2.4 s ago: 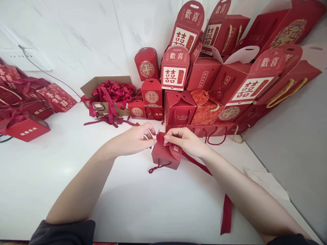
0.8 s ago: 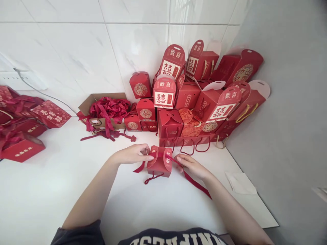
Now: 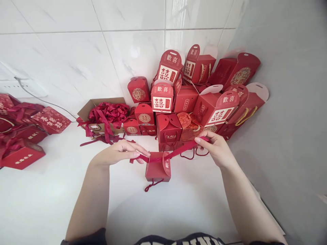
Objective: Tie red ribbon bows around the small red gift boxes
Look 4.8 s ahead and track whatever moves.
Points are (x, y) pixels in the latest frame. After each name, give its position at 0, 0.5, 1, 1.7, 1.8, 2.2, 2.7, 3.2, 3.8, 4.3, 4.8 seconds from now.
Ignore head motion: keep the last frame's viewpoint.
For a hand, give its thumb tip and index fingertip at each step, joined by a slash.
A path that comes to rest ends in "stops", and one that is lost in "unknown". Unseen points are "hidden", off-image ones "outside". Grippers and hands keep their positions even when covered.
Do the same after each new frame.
small red gift box with cord handle: (158, 167) (158, 167) (158, 167) (158, 167) (158, 167) (169, 169) (174, 169) (174, 170) (166, 169) stops
red satin ribbon: (173, 154) (167, 153) (165, 143) (165, 145) (164, 142) (170, 139) (178, 140) (179, 140) (162, 143) (163, 153) (166, 153)
left hand: (141, 155)/(143, 163) (159, 135)/(157, 126) (163, 132)/(159, 137) (162, 132)/(159, 137) (162, 136)/(162, 135) (160, 169)/(170, 154) (175, 171)/(178, 154) (174, 168)/(176, 165) (165, 167)/(168, 165) (166, 167)/(165, 168) (165, 168)/(167, 166)
right hand: (195, 139)/(199, 141) (182, 129)/(182, 128) (165, 137)/(164, 138) (163, 141)/(164, 144) (168, 138)/(169, 142) (177, 125)/(178, 129) (185, 128)/(185, 133) (186, 127)/(186, 132) (168, 129)/(165, 127) (169, 164)/(165, 160) (170, 152)/(169, 152)

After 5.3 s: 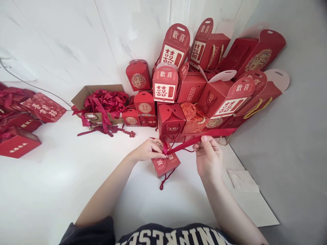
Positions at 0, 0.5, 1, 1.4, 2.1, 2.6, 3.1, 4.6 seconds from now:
red satin ribbon: (176, 148) (160, 158) (154, 155) (159, 153) (165, 159) (165, 161) stops
left hand: (167, 158)/(165, 160) (166, 156)/(162, 160) (166, 156)/(164, 157) (166, 159)/(164, 161) (165, 158)/(167, 159) (160, 155)/(162, 155) stops
right hand: (203, 138)/(203, 141) (134, 182)/(136, 187) (155, 145)/(156, 149) (163, 153)/(168, 152) (171, 167)/(170, 168) (168, 151)/(164, 152) (168, 153)/(166, 155) (171, 151)/(168, 151)

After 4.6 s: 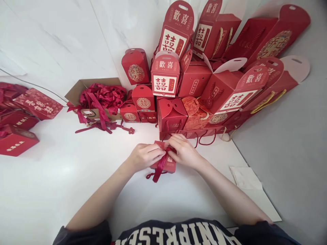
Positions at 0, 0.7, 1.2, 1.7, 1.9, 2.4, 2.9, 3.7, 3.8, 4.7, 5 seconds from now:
red satin ribbon: (163, 159) (171, 151) (170, 151) (164, 152) stops
left hand: (161, 155)/(163, 154) (162, 154)/(164, 154) (162, 154)/(166, 152) (158, 155)/(154, 157) (156, 153)/(151, 156) (157, 150)/(153, 153) (156, 151)/(151, 157) (147, 154)/(141, 161) (143, 156)/(145, 160) (159, 154)/(150, 157) (159, 158)/(152, 151)
right hand: (171, 148)/(168, 149) (174, 139)/(176, 159) (173, 147)/(177, 153) (177, 151)/(183, 155) (178, 151)/(183, 155) (172, 153)/(177, 158) (173, 149)/(179, 159) (173, 151)/(181, 157) (173, 151)/(182, 156) (166, 158)/(177, 158) (166, 158)/(173, 157)

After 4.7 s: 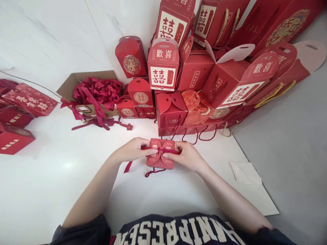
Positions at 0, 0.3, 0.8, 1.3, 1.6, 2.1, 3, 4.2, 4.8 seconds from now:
small red gift box with cord handle: (160, 154) (161, 154) (161, 155) (161, 154) (162, 154) (162, 154) (161, 155) (161, 157) (162, 160)
left hand: (157, 151)/(148, 154) (157, 156)/(150, 148) (162, 164)/(162, 144) (155, 154)/(146, 156) (154, 156)/(148, 161) (156, 153)/(145, 159) (147, 159)/(146, 161) (161, 155)/(163, 149) (163, 157)/(165, 155)
right hand: (165, 155)/(175, 155) (165, 155)/(172, 154) (165, 155)/(168, 152) (169, 146)/(177, 153) (169, 148)/(176, 152) (168, 149)/(177, 152) (172, 148)/(179, 152) (176, 157)/(175, 158) (163, 152)/(158, 153)

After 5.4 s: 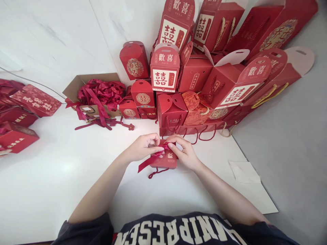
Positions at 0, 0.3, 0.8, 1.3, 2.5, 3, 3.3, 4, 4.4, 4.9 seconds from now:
left hand: (164, 149)/(157, 147) (164, 147)/(157, 147) (165, 146)/(159, 146) (165, 148)/(158, 148) (164, 153)/(159, 147) (158, 148)/(162, 145) (159, 145)/(163, 145) (158, 144)/(154, 147) (160, 142)/(158, 146) (152, 145)/(150, 149)
right hand: (169, 144)/(167, 145) (167, 146)/(165, 146) (175, 154)/(169, 152) (167, 143)/(164, 131) (168, 150)/(163, 152) (166, 150)/(165, 150) (168, 142)/(165, 142) (164, 148)/(165, 146) (165, 148)/(167, 148) (173, 148)/(175, 149)

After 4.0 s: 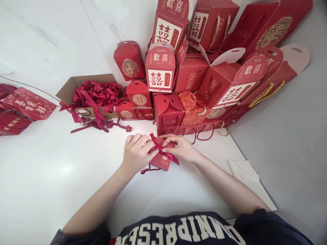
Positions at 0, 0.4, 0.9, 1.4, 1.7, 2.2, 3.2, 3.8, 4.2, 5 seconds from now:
left hand: (155, 147)/(151, 149) (157, 144)/(155, 148) (149, 148)/(148, 152) (151, 151)/(154, 140) (148, 150)/(154, 152) (148, 149)/(154, 148) (147, 148)/(153, 146) (148, 147)/(153, 145) (146, 147)/(151, 146) (146, 144)/(154, 144)
right hand: (162, 151)/(163, 148) (162, 150)/(165, 150) (171, 150)/(173, 151) (171, 145)/(167, 143) (169, 150)/(168, 149) (169, 148)/(168, 149) (169, 149)/(168, 151) stops

